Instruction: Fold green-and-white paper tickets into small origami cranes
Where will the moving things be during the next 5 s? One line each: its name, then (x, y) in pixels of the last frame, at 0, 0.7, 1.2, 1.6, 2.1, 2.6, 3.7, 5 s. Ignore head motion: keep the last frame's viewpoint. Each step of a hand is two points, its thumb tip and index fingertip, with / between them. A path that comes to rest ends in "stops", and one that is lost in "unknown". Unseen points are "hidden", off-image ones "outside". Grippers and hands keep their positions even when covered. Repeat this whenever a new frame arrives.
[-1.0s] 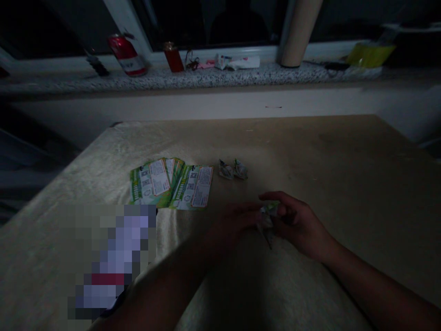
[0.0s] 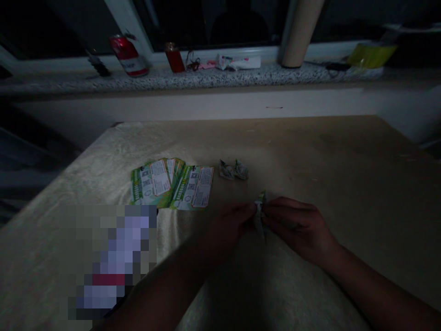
folded paper crane: (260, 213) (255, 203) (251, 165) (243, 166) (243, 167) (240, 169) stops
green-and-white paper ticket: (194, 188) (194, 188) (194, 188) (194, 188) (194, 188) (194, 188) (197, 181) (267, 210)
left hand: (260, 206)/(261, 212) (255, 199)/(257, 202) (254, 198)/(247, 192) (258, 204)/(252, 197) (258, 203)/(253, 198) (259, 204)/(254, 200) (203, 216)/(207, 186) (264, 198)/(254, 193)
right hand: (266, 220)/(255, 215) (261, 206)/(250, 208) (255, 165)/(249, 166) (249, 165)/(245, 171) (250, 166)/(245, 170) (247, 173)/(246, 177) (258, 186)/(256, 182) (270, 192)/(261, 194)

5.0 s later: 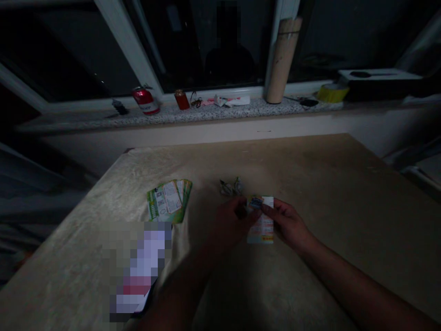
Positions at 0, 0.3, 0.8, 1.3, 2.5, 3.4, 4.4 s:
green-and-white paper ticket: (261, 220) (266, 216) (263, 214) (255, 204) (264, 218) (264, 222) (264, 224)
left hand: (259, 210)/(252, 206) (257, 208)/(255, 211) (256, 216)/(248, 214) (237, 202)/(241, 201) (256, 216)/(250, 224) (263, 224)/(260, 222) (256, 215)/(255, 217)
right hand: (263, 206)/(257, 207) (267, 206)/(260, 207) (266, 207)/(262, 208) (278, 199)/(271, 199) (271, 215)/(269, 194) (265, 213)/(266, 203) (264, 215)/(267, 216)

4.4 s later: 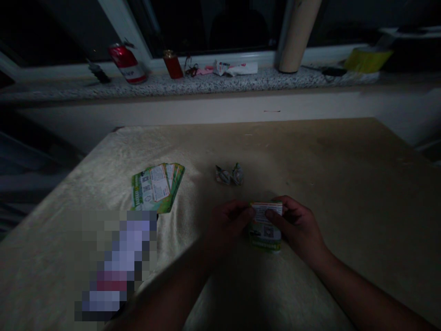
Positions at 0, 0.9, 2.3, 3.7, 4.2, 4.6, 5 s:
right hand: (266, 211)/(269, 212) (265, 212)/(269, 213) (265, 212)/(270, 213) (264, 210)/(271, 214) (256, 228)/(260, 204) (256, 229)/(260, 197) (256, 230)/(260, 198)

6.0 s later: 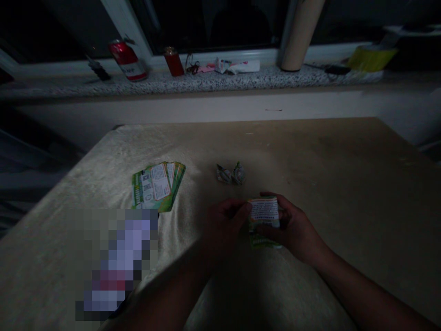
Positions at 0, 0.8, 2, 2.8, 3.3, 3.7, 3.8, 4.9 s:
left hand: (252, 204)/(251, 207) (255, 210)/(252, 207) (257, 215)/(245, 201) (254, 213)/(242, 200) (253, 212)/(240, 199) (253, 213)/(241, 199) (252, 213)/(241, 200) (245, 218)/(250, 217)
right hand: (257, 231)/(260, 199) (258, 229)/(262, 198) (268, 216)/(272, 190) (271, 213)/(276, 192) (272, 214)/(269, 217) (275, 209)/(271, 213) (280, 201)/(276, 201) (267, 215)/(269, 217)

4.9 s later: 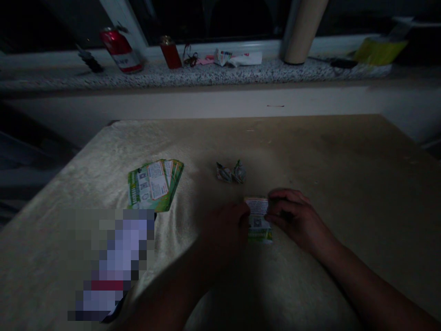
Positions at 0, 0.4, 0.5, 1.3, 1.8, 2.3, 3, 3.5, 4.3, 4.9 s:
green-and-white paper ticket: (258, 220) (257, 221) (258, 221) (257, 221) (257, 220) (258, 222) (258, 221) (259, 222) (258, 215) (262, 211)
left hand: (246, 218)/(250, 217) (248, 218)/(251, 218) (247, 218)/(251, 218) (249, 217)/(250, 219) (249, 218)/(250, 218) (248, 217)/(250, 218) (248, 217)/(251, 218) (247, 219)/(252, 212) (268, 236)/(265, 229) (229, 202)/(235, 199)
right hand: (269, 215)/(270, 217) (269, 218)/(272, 218) (269, 218)/(272, 219) (268, 221)/(265, 220) (271, 239)/(266, 217) (270, 218)/(276, 215) (270, 200)/(271, 199) (270, 212)/(270, 207) (277, 213)/(266, 208) (276, 212)/(278, 210)

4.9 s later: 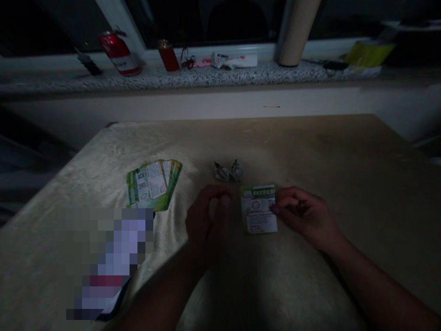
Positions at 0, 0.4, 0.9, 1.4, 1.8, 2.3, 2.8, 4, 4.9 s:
green-and-white paper ticket: (259, 209) (260, 219) (260, 216) (261, 214) (261, 217) (262, 218) (262, 218) (259, 224) (260, 223)
left hand: (226, 199)/(232, 197) (257, 223)/(260, 214) (258, 229)/(262, 216) (258, 228)/(262, 215) (259, 231)/(263, 219) (260, 231)/(264, 218) (260, 233)/(264, 219) (262, 254)/(264, 215) (263, 254)/(263, 218)
right hand: (273, 209)/(275, 207) (267, 216)/(275, 216) (267, 200)/(273, 200) (266, 192)/(274, 196) (266, 192)/(273, 198) (268, 199)/(272, 200) (273, 224)/(275, 209) (271, 242)/(260, 204) (266, 199)/(266, 183)

